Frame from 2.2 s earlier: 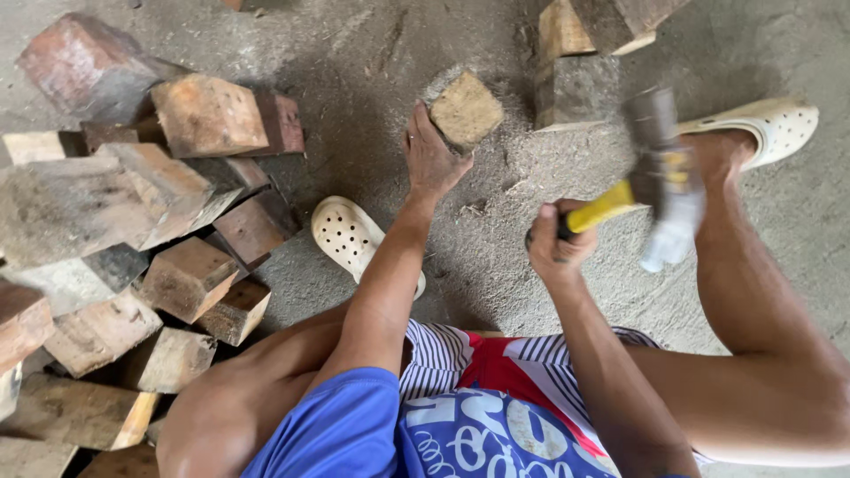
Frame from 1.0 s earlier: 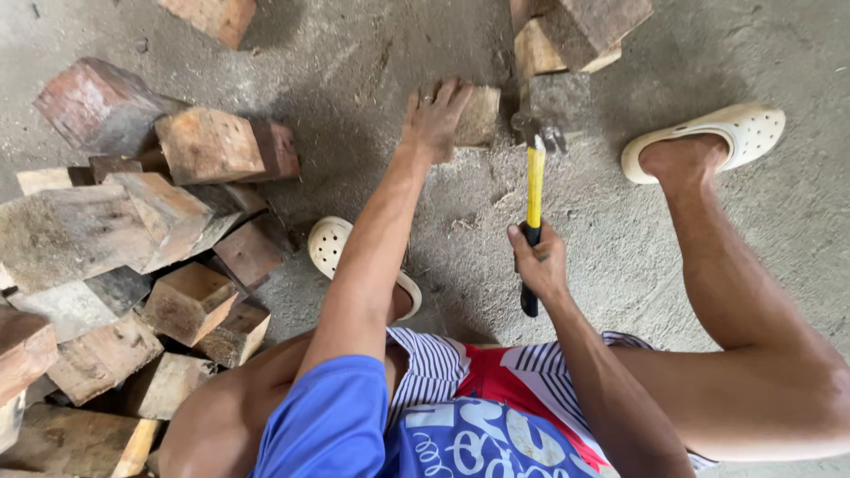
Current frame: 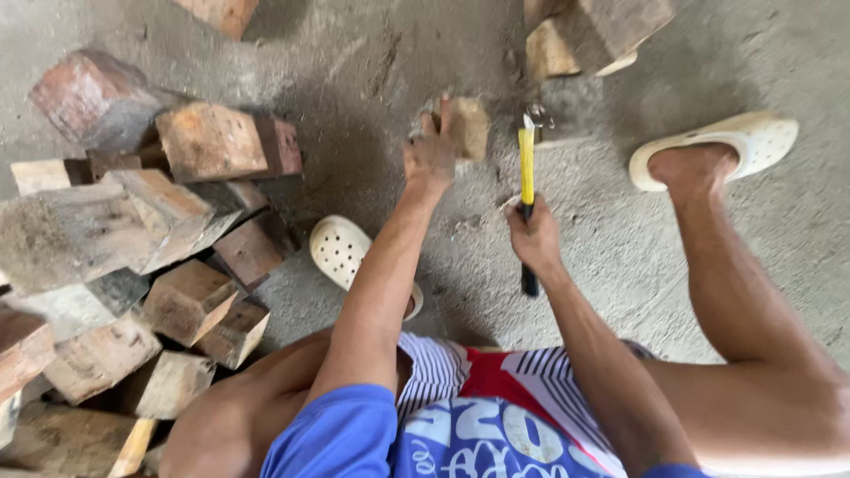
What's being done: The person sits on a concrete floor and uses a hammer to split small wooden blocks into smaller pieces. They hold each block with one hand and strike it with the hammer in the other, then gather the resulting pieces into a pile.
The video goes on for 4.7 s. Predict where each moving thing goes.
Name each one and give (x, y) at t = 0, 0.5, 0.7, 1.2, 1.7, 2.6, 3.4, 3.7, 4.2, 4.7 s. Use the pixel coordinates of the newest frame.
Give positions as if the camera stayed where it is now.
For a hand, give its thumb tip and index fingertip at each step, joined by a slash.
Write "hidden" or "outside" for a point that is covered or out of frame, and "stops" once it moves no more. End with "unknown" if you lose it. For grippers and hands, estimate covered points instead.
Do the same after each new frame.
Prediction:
yellow-handled claw hammer: (527, 179) (527, 187) (538, 183) (534, 171) (561, 164) (529, 220) (529, 232) (525, 231) (517, 236) (522, 228)
small tan wood block: (465, 129) (459, 133) (467, 135) (468, 129) (454, 122) (444, 140) (456, 153) (445, 164) (443, 146) (446, 160)
left hand: (433, 154)/(444, 97) (468, 177)/(431, 107) (473, 183)/(437, 109) (472, 184)/(431, 109) (467, 171)/(416, 107) (457, 179)/(423, 112) (438, 186)/(444, 159) (453, 208)/(426, 159) (447, 198)/(433, 159) (440, 199)/(416, 125)
right hand: (512, 210)/(523, 208) (504, 231)/(513, 233) (514, 227)/(518, 229) (516, 213)/(511, 220) (536, 212)/(533, 218) (528, 255)/(544, 245) (528, 269)/(543, 256) (524, 267)/(540, 253) (515, 275)/(531, 261) (521, 264)/(536, 253)

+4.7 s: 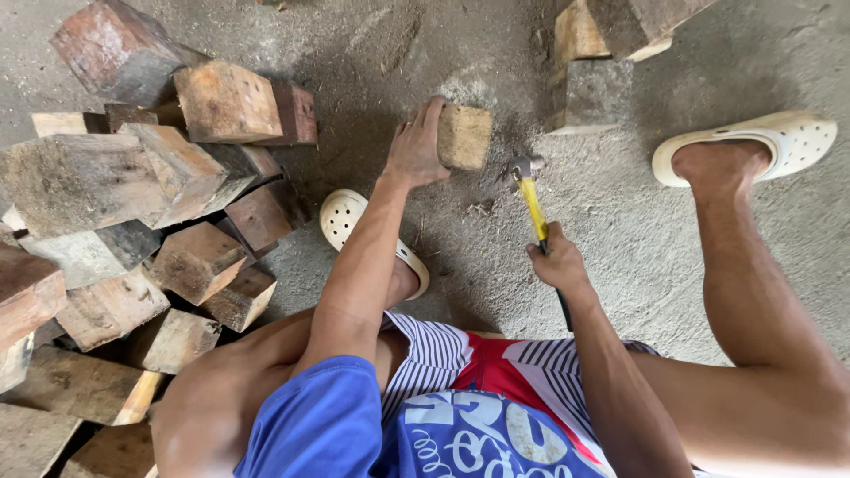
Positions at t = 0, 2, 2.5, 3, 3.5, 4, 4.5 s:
yellow-handled claw hammer: (534, 210) (562, 227) (489, 213) (342, 184) (215, 351) (284, 318) (280, 317)
small tan wood block: (464, 137) hidden outside outside outside outside hidden
right hand: (531, 245)/(545, 235) (567, 266)/(562, 233) unknown

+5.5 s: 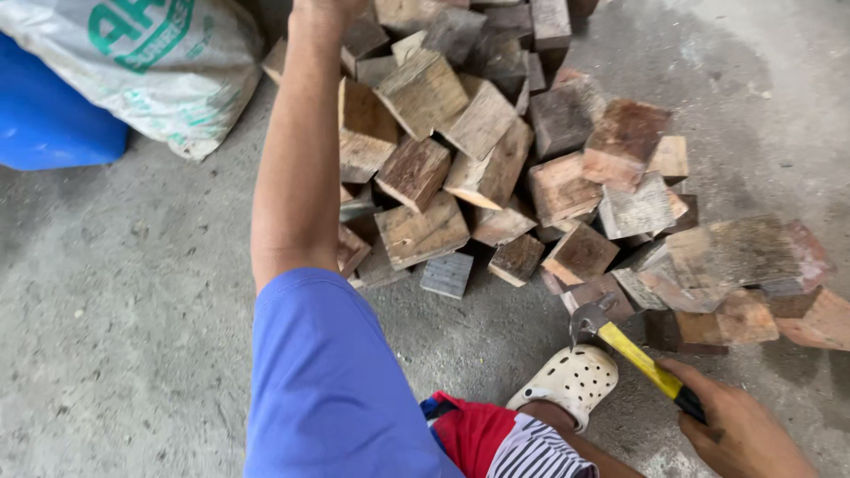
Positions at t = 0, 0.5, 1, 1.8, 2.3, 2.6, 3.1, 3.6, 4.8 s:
yellow-handled claw hammer: (634, 355) (634, 379) (633, 378) (623, 376) (629, 377) (636, 388) (636, 378) (646, 383) outside
orange-brown wood block: (364, 129) (364, 129) (364, 129) (337, 105) (298, 25) stops
dark brown wood block: (413, 173) (413, 173) (413, 173) (413, 173) (413, 173) (420, 177) (347, 60) hidden hidden
right hand: (681, 425)/(666, 364) (687, 449)/(668, 389) (686, 446)/(666, 385) (687, 448)/(663, 387) (685, 449)/(666, 384) (697, 465)/(671, 405) (690, 446)/(670, 384) (701, 456)/(681, 394) outside

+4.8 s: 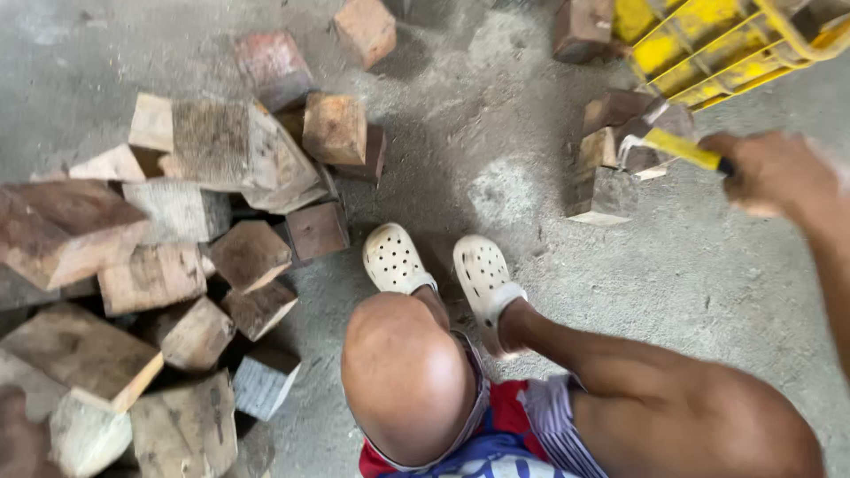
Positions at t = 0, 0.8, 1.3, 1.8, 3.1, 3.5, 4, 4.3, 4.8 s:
large weathered gray wood block: (219, 143) (219, 143) (285, 166) (349, 329) outside outside hidden hidden hidden
pale beige wood block: outside outside outside outside outside outside outside outside (48, 432)
right hand: (735, 182)/(710, 150) (405, 175)/(396, 110) (319, 220)/(302, 129) (373, 306)/(356, 255) outside outside (103, 457)/(17, 439) (170, 412)/(105, 351) outside/(27, 395)

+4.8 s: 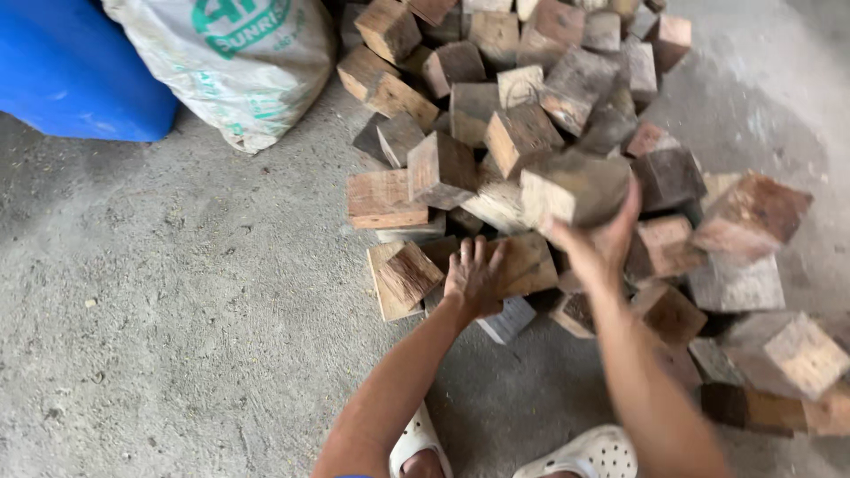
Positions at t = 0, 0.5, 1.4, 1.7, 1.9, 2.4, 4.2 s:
reddish-brown wood block: (752, 218) (752, 218) (759, 194) (637, 205) (453, 259) hidden hidden
right hand: (550, 223)/(621, 181) outside (720, 212)/(798, 173) (671, 249)/(649, 228) (486, 254)/(474, 252) (462, 122)/(452, 104) (534, 5)/(542, 22)

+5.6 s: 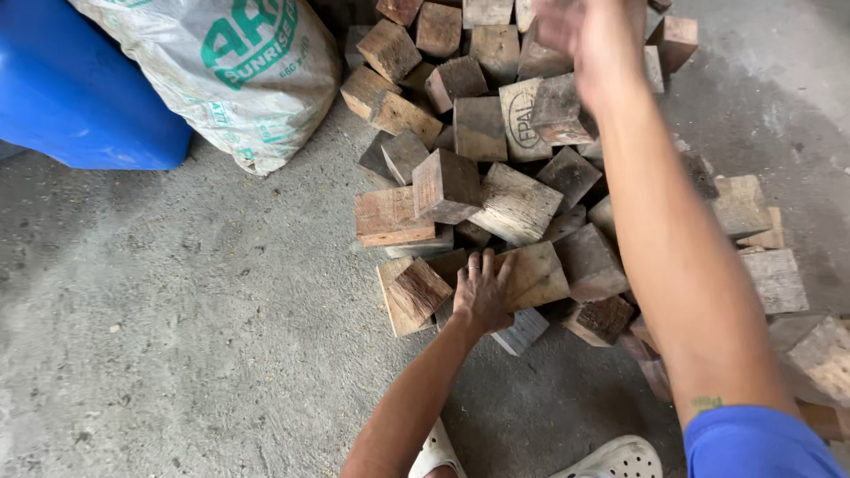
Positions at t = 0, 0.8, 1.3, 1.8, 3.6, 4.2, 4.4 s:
gray wood block with orange-stained end: (563, 110) (563, 110) (544, 179) hidden hidden hidden hidden
right hand: outside (557, 162)/(614, 106) (534, 186)/(550, 173) unknown

